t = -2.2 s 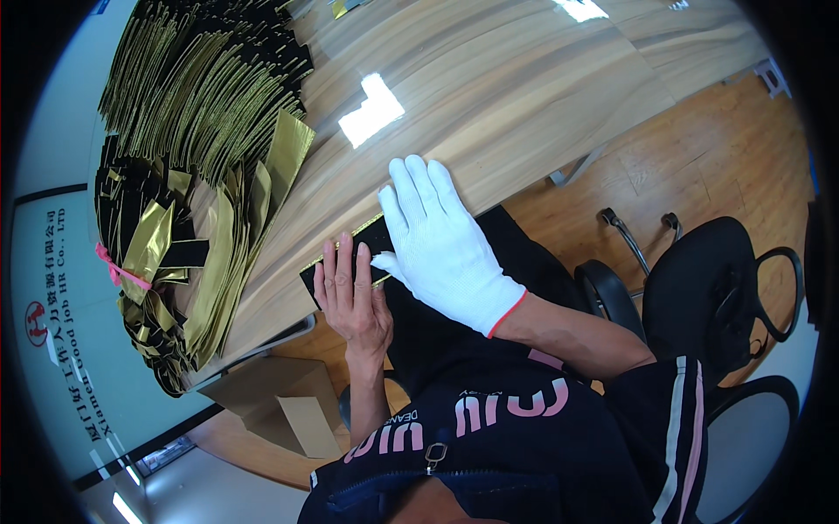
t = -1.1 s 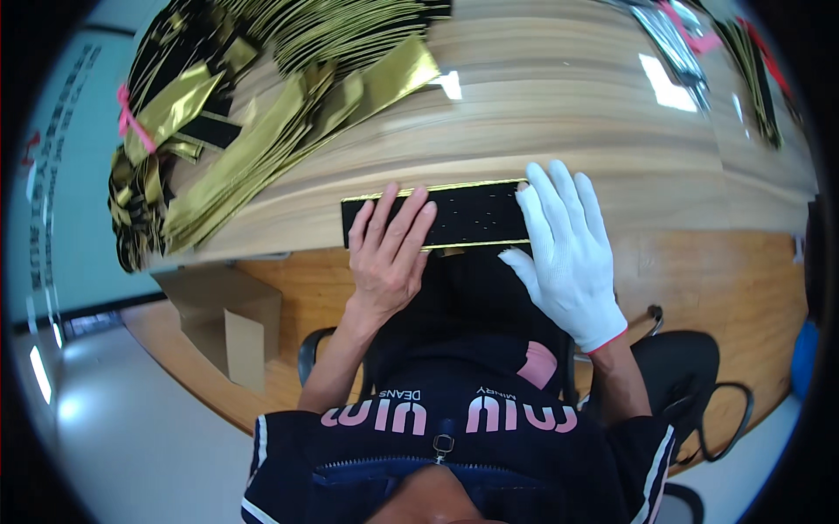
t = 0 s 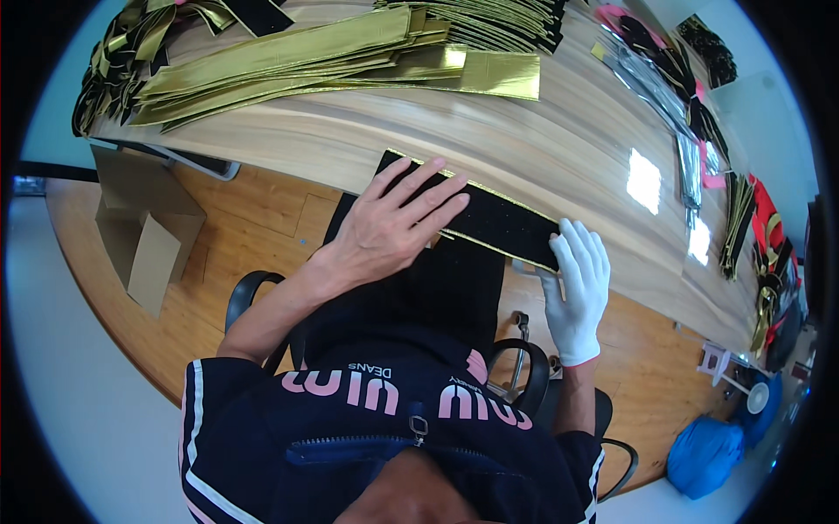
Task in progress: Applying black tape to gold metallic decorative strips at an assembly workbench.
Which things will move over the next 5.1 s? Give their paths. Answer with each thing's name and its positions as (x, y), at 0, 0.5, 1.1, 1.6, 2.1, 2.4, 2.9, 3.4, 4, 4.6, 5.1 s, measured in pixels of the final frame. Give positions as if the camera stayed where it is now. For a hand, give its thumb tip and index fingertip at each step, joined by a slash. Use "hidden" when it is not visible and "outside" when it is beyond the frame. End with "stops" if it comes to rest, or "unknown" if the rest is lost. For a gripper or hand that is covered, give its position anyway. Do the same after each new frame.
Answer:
folded black and gold strip: (480, 216) (488, 218) (492, 208) (488, 215) (508, 155) hidden hidden hidden hidden hidden hidden
long gold metallic strip: hidden hidden hidden hidden hidden hidden hidden hidden (344, 94) (347, 106) (288, 104)
left hand: (428, 227)/(466, 195) (436, 224)/(464, 196) (436, 199)/(466, 181) (433, 199)/(457, 182) (393, 165)/(386, 119) (337, 168)/(320, 127) (330, 169)/(331, 143) (344, 174)/(349, 156) (331, 159)/(333, 133) (366, 114)/(371, 69) (366, 87)/(375, 78)
right hand: (549, 268)/(556, 234) (560, 256)/(558, 249) (567, 257)/(571, 242) (562, 268)/(575, 254) (626, 196)/(629, 181) unknown

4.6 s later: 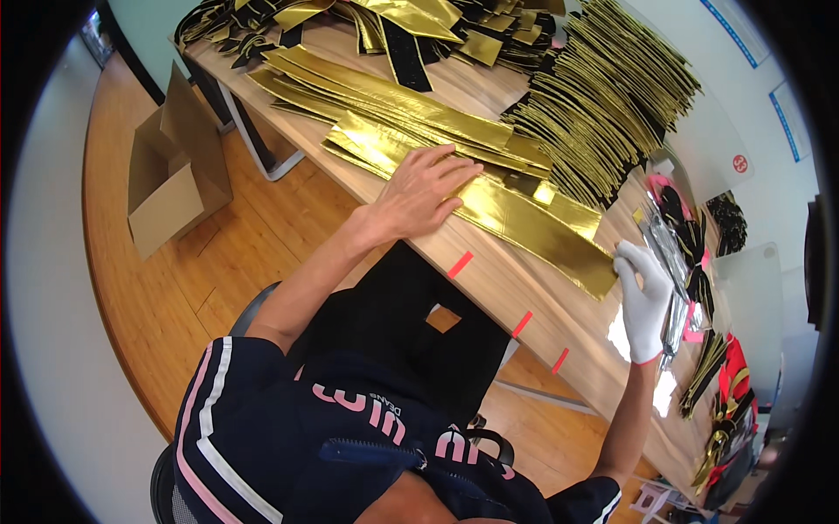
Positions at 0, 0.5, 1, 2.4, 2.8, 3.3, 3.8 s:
gold strip with black backing: (488, 203) (495, 205) (508, 231) (509, 297) (512, 308) (516, 317) (515, 322)
left hand: (456, 201)/(480, 169) (482, 186)/(494, 184) (520, 228)/(532, 218) (445, 271)/(433, 266) (454, 280)/(441, 270) (450, 278)/(444, 264) (445, 280)/(455, 274)
right hand: (619, 267)/(620, 250) (573, 256)/(581, 222) (567, 288)/(570, 256) (478, 251)/(475, 233) (480, 252)/(488, 242) (484, 252)/(480, 241) (486, 256)/(486, 250)

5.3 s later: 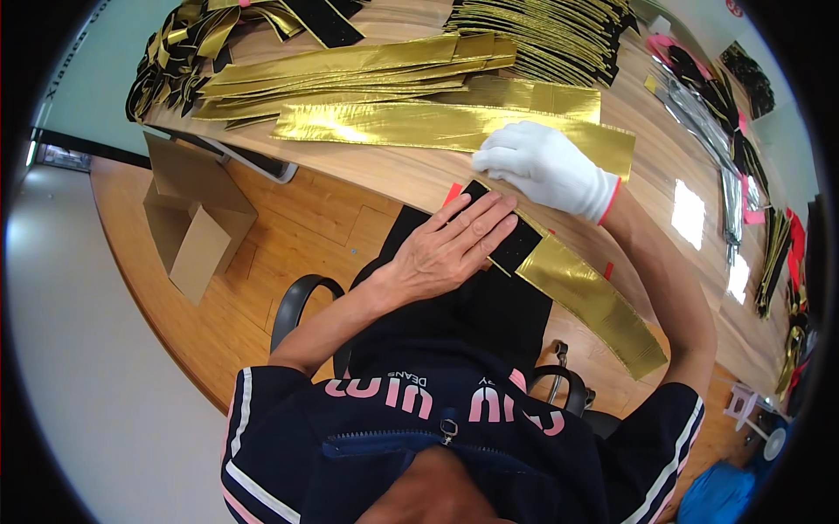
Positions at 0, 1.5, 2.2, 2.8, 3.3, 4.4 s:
gold strip with black backing: (553, 269) (544, 252) (552, 245) (552, 249) (554, 256) (544, 242)
right hand: (504, 178)/(488, 170) (556, 282)/(551, 255) (574, 281)/(569, 253) (576, 293)/(569, 258) (524, 282)/(525, 230) (528, 278)/(525, 227)

